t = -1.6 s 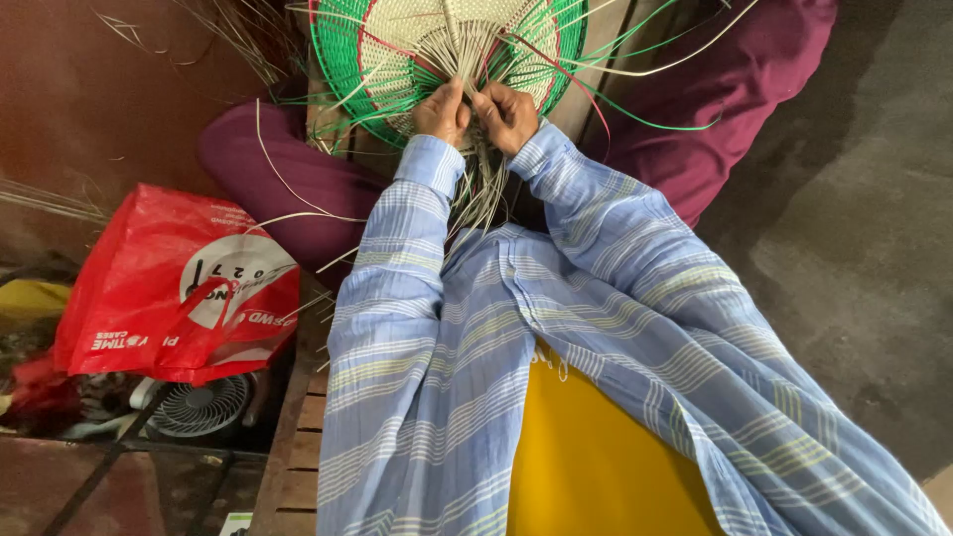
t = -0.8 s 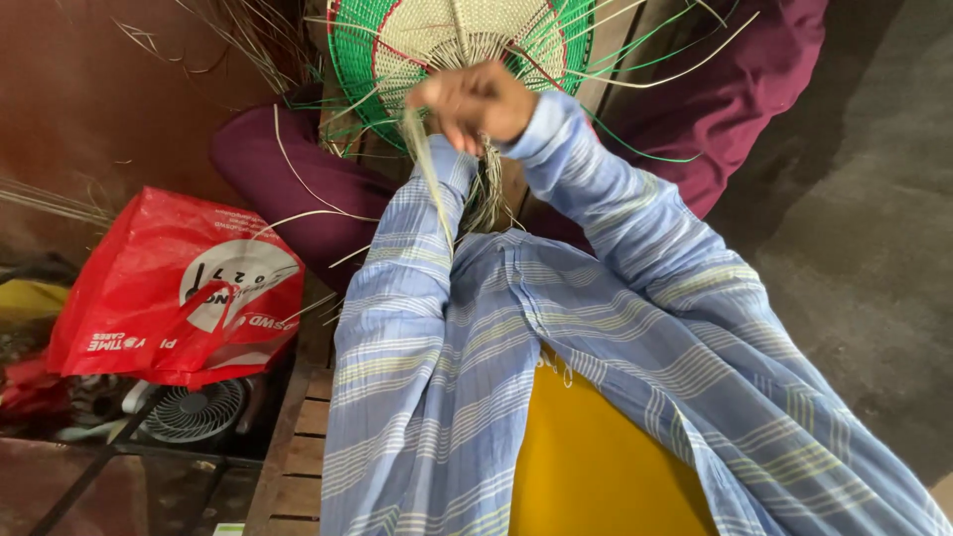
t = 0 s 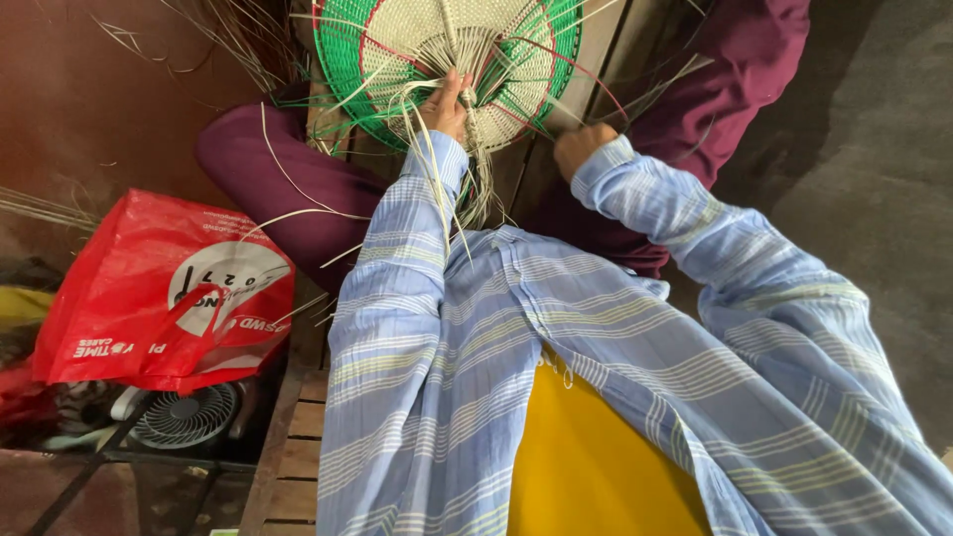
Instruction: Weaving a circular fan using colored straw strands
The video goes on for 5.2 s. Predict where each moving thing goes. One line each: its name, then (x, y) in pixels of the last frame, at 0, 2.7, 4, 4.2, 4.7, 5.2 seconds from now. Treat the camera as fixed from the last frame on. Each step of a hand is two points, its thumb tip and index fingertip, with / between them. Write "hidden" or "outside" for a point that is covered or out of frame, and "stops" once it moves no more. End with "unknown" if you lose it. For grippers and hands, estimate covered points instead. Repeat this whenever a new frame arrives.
round green and cream woven straw fan: (447, 42) (446, 32) (455, 32) (456, 24) (460, 35) (456, 49)
left hand: (452, 72)/(473, 85) (470, 88)/(466, 94) (470, 90)/(473, 119) (455, 83)/(457, 90) (473, 85)/(473, 98) (472, 79)/(473, 98)

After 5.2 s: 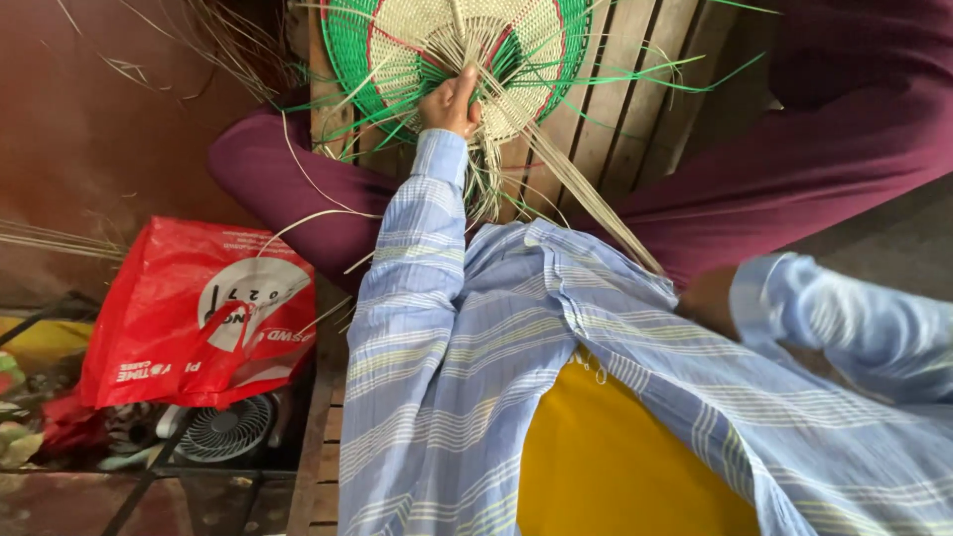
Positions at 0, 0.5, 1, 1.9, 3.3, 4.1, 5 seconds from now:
left hand: (473, 66)/(476, 86) (477, 74)/(471, 94) (478, 86)/(466, 110) (463, 92)/(475, 99) (456, 112)/(463, 126) (447, 151)/(439, 161) (465, 267)/(463, 272)
right hand: (700, 283)/(666, 281) (451, 137)/(409, 136) (502, 70)/(490, 80) (479, 97)/(477, 124) (477, 118)/(463, 77) (477, 86)/(501, 125) (473, 83)/(503, 120)

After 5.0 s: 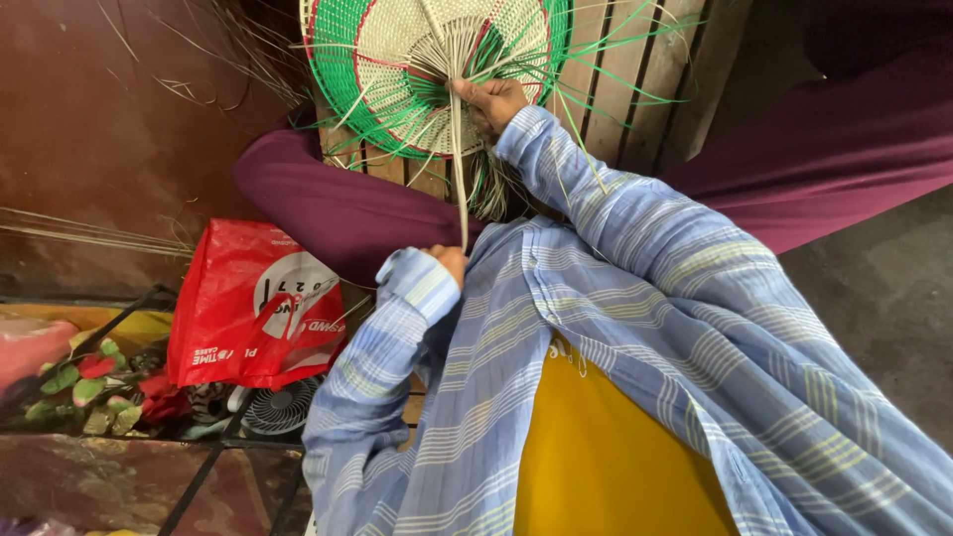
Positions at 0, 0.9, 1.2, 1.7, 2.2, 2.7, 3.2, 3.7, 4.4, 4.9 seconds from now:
left hand: (455, 266)/(457, 270) (403, 27)/(382, 2) (399, 87)/(379, 106) (406, 84)/(400, 103) (481, 129)/(458, 149) (382, 253)/(396, 292) (393, 86)/(393, 81) (407, 69)/(406, 67) (445, 80)/(436, 91) (426, 122)/(426, 126)
right hand: (455, 79)/(490, 115) (448, 90)/(456, 105) (448, 86)/(485, 109) (448, 86)/(472, 111) (456, 102)/(467, 122) (451, 99)/(462, 119) (451, 105)/(465, 125) (453, 106)/(465, 122) (452, 100)/(450, 115) (456, 102)/(454, 106)

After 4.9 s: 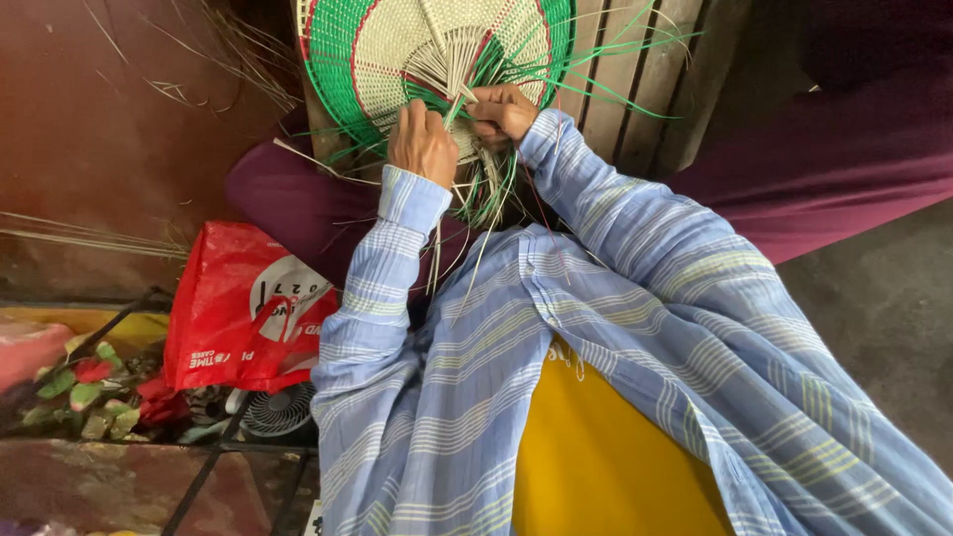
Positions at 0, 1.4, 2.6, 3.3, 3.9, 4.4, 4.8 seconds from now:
round green and cream woven straw fan: (438, 45) (431, 52) (432, 56) stops
left hand: (435, 130)/(435, 134) (448, 115)/(462, 134) (461, 112)/(467, 123) (457, 109)/(465, 112) (453, 105)/(449, 131) (454, 109)/(455, 120) (459, 105)/(462, 115)
right hand: (466, 110)/(463, 115) (473, 77)/(491, 102) (472, 100)/(476, 108) (480, 137)/(462, 119) (482, 126)/(490, 135) (404, 121)/(417, 138) (447, 52)/(430, 38)

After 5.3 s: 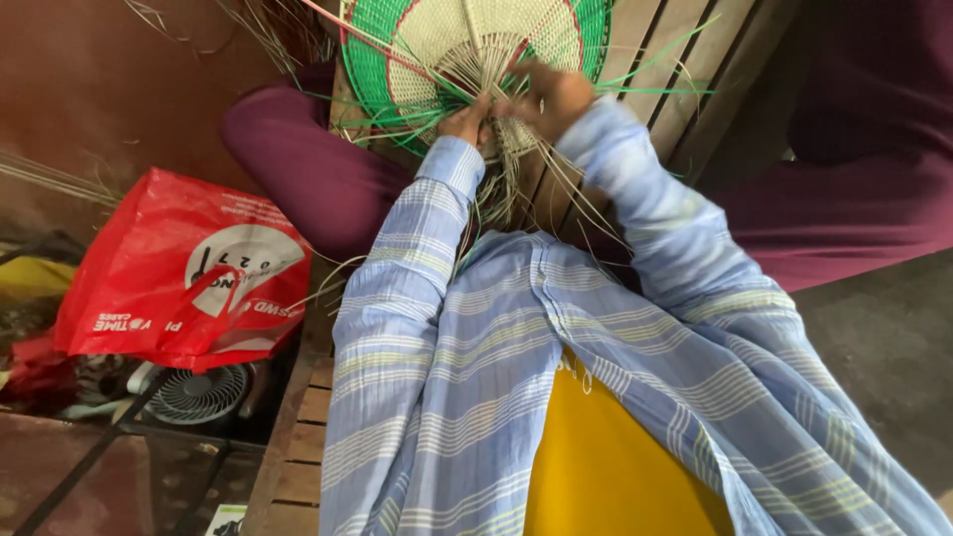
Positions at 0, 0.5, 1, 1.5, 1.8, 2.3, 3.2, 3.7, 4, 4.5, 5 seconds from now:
left hand: (485, 93)/(497, 118) (489, 96)/(503, 112) (502, 99)/(497, 105) (495, 96)/(495, 102) (494, 94)/(500, 108) (496, 93)/(490, 125) (494, 95)/(498, 115) (496, 93)/(502, 114) (503, 102)/(502, 125) (501, 96)/(483, 135) (503, 100)/(486, 134)
right hand: (505, 105)/(508, 73) (551, 17)/(546, 33) (499, 130)/(503, 116) (538, 106)/(547, 104) (538, 148)/(539, 147) (548, 98)/(559, 91) (545, 137)/(544, 144) (694, 166)/(718, 145) (857, 60)/(852, 24) (531, 100)/(550, 96) (551, 96)/(553, 87)

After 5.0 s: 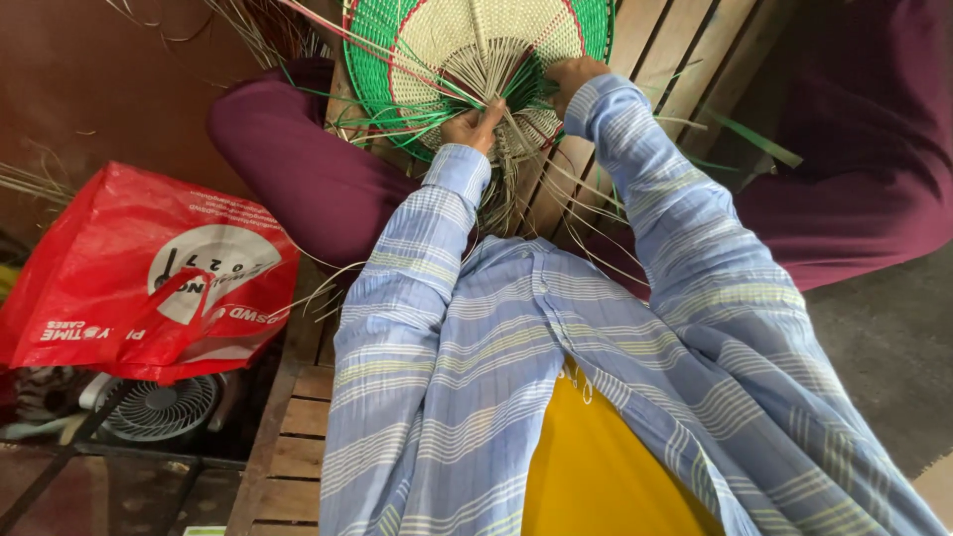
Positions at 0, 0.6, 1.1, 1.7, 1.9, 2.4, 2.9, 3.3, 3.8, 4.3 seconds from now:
round green and cream woven straw fan: (476, 49) (479, 47) (474, 41) (467, 35) (467, 31) (466, 31) (467, 36) (468, 33) (474, 33) (475, 42)
left hand: (501, 101)/(483, 134) (503, 107)/(493, 138) (509, 124)/(503, 121) (471, 100)/(488, 114) (481, 96)/(490, 130) (474, 112)/(474, 109) (487, 111)/(484, 128) (491, 110)/(482, 129) (490, 103)/(486, 127) (486, 127)/(487, 140)
right hand: (549, 98)/(550, 89) (520, 99)/(530, 110) (452, 226)/(455, 221) (524, 121)/(537, 118) (522, 119)/(536, 117) (484, 104)/(478, 82) (534, 176)/(521, 179) (498, 111)/(504, 119) (502, 116)/(502, 133) (502, 121)/(502, 128)

